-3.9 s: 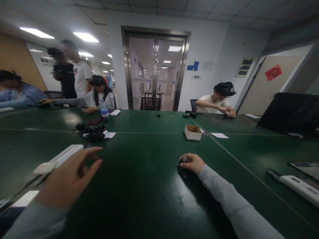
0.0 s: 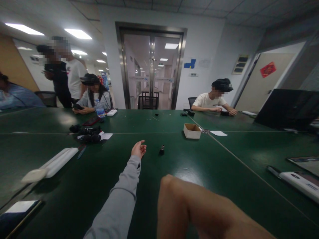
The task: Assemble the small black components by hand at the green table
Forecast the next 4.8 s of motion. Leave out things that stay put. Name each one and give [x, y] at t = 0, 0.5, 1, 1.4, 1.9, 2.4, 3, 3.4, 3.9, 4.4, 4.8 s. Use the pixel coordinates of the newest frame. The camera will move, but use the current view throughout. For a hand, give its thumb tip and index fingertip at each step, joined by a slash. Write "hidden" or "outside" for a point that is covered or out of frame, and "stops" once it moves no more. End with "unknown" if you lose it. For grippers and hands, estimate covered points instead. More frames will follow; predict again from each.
left hand: [141, 141]/[143, 140] [142, 141]/[143, 140] [149, 145]/[149, 141] [163, 151]/[168, 143] [157, 148]/[157, 144] [156, 147]/[156, 144] [156, 146]/[155, 145] [156, 144]/[155, 147] [154, 142]/[154, 152] [153, 143]/[153, 153] [154, 142]/[154, 149]

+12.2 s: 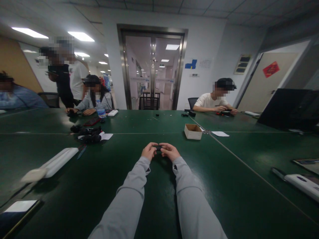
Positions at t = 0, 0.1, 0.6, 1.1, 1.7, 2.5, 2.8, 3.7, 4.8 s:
small black component with metal tip: [159, 148] [159, 148] [158, 148] [158, 147] [159, 148] [157, 148] [157, 148] [148, 156] [156, 150]
left hand: [155, 148]/[158, 145] [155, 147]/[158, 145] [155, 147]/[158, 146] [155, 147]/[157, 145] [154, 145]/[157, 146] [155, 144]/[155, 146] [155, 143]/[154, 143] [146, 153]/[145, 150] [152, 148]/[153, 148]
right hand: [161, 150]/[160, 145] [161, 150]/[160, 145] [161, 150]/[160, 145] [161, 150]/[160, 145] [161, 149]/[160, 144] [160, 151]/[161, 145] [159, 150]/[160, 146] [149, 162]/[150, 155] [157, 155]/[157, 148]

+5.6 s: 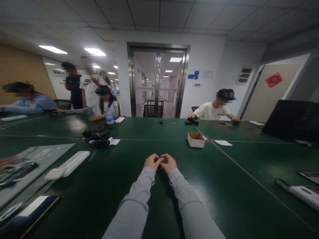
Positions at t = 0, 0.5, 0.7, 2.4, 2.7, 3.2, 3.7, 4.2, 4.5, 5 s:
small black component with metal tip: [161, 159] [174, 169] [220, 186] [153, 158] [153, 158] [152, 155] [159, 150] [160, 152] stops
left hand: [163, 159]/[160, 161] [122, 187]/[124, 169] unknown
right hand: [160, 161]/[161, 158] [172, 169]/[176, 166] [224, 187]/[222, 183] unknown

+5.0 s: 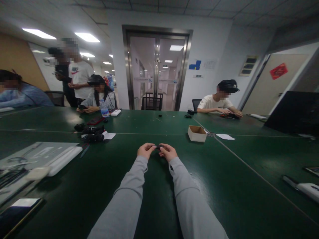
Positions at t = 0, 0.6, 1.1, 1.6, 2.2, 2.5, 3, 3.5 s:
left hand: [156, 147]/[154, 145] [155, 146]/[153, 147] [155, 145]/[153, 149] [156, 148]/[155, 146] [156, 146]/[155, 144] [154, 145]/[153, 151] [152, 143]/[151, 154] [151, 143]/[152, 154]
right hand: [160, 148]/[159, 144] [159, 148]/[159, 144] [159, 149]/[159, 144] [160, 147]/[159, 145] [160, 148]/[159, 145] [158, 149]/[158, 146] [157, 153]/[158, 145] [157, 155]/[158, 147]

